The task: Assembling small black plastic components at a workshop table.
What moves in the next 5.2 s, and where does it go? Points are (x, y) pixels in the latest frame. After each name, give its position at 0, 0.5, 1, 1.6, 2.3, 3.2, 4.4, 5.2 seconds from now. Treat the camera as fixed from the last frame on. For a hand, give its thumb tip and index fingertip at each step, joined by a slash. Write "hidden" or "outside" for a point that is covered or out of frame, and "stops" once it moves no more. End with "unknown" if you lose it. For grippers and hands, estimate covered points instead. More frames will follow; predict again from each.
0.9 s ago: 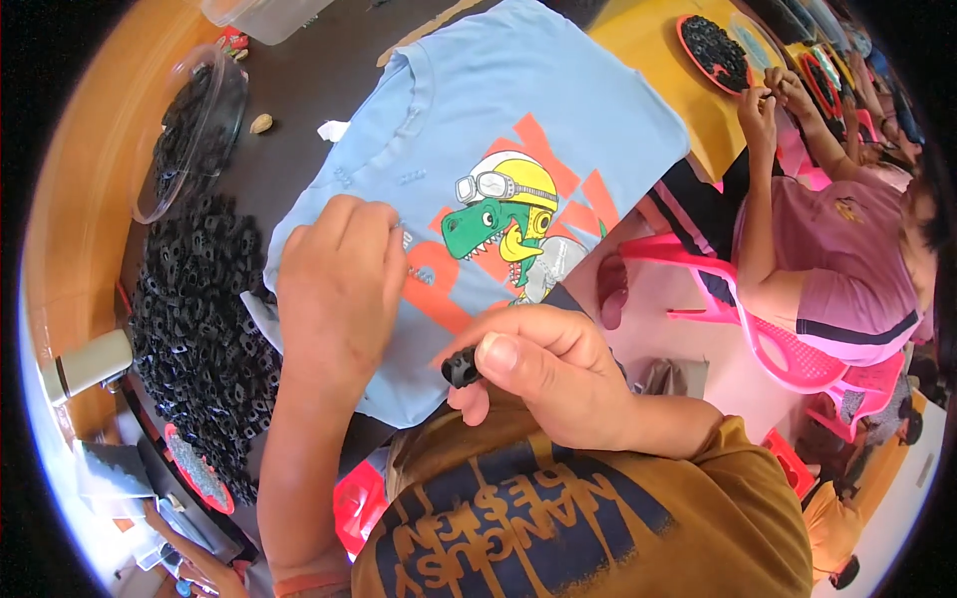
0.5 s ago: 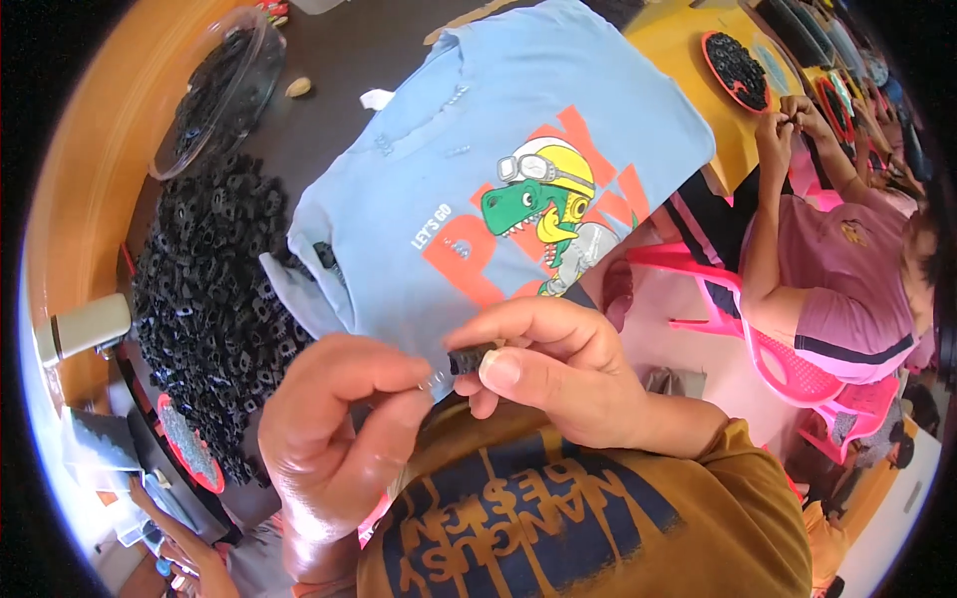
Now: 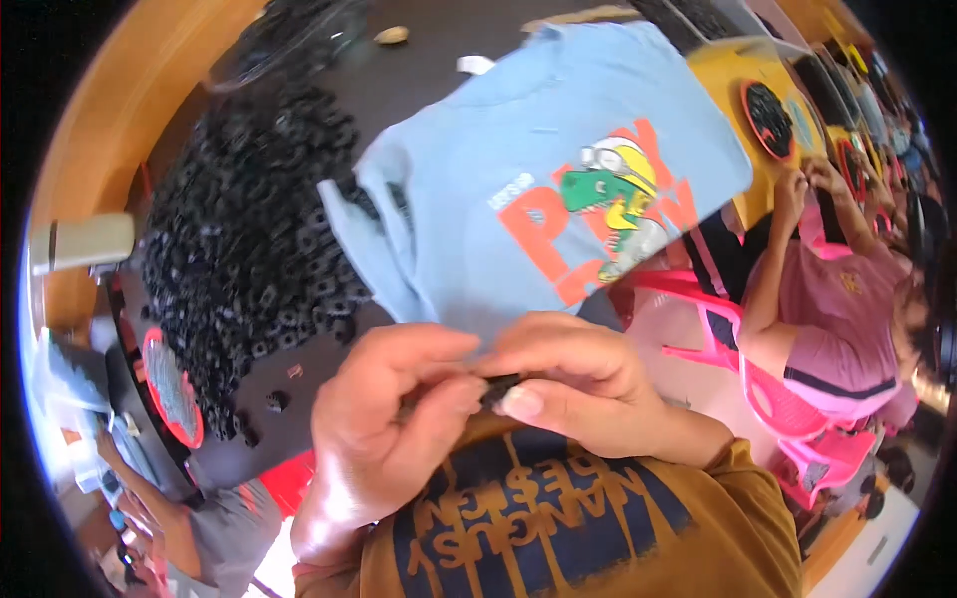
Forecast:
black plastic cord-lock housing: (498, 390) (448, 415) (418, 406) (387, 396) (389, 402) (431, 420) (440, 434) (429, 429)
black plastic plunger insert: hidden hidden hidden hidden hidden (406, 419) (431, 434) (423, 429)
left hand: (470, 384)/(466, 351) (426, 418)/(411, 395) (398, 427)/(361, 397) (241, 391)/(231, 384) (245, 387)/(230, 367) (392, 426)/(392, 405) (441, 434)/(417, 420) (436, 415)/(406, 412)
right hand: (516, 399)/(482, 370) (462, 429)/(424, 402) (423, 442)/(396, 415) (398, 412)/(376, 389) (403, 415)/(377, 397) (438, 438)/(417, 411) (447, 439)/(430, 433) (448, 424)/(425, 423)

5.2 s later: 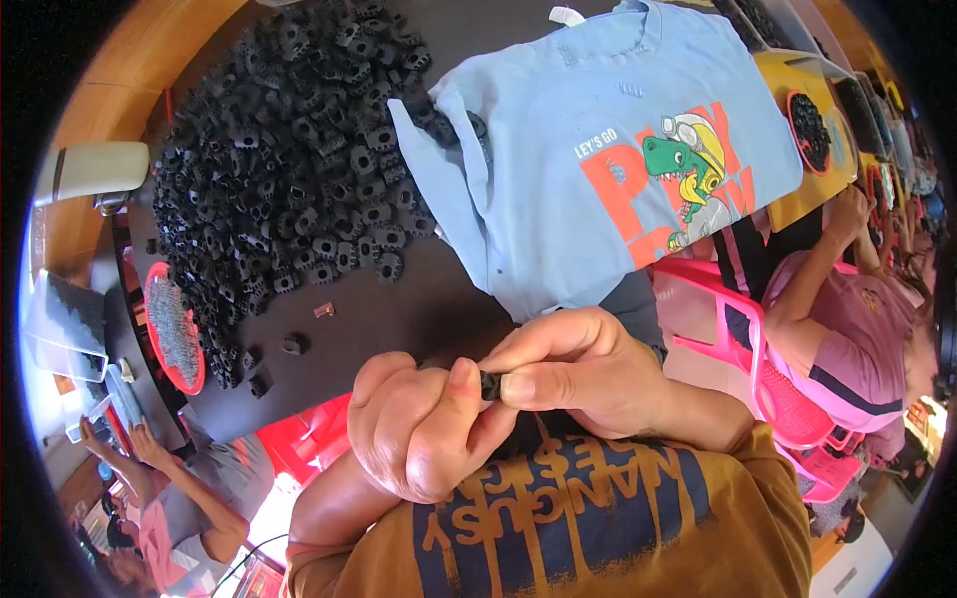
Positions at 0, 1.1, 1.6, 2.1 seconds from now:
black plastic cord-lock housing: (490, 386) (492, 358) outside hidden
black plastic plunger insert: (483, 386) (481, 352) hidden hidden
left hand: (491, 372)/(474, 364) (488, 349)/(469, 310) outside (192, 273)/(191, 252)
right hand: (515, 380)/(485, 379) (525, 344)/(480, 333) (522, 397)/(477, 387) (501, 404)/(467, 393)

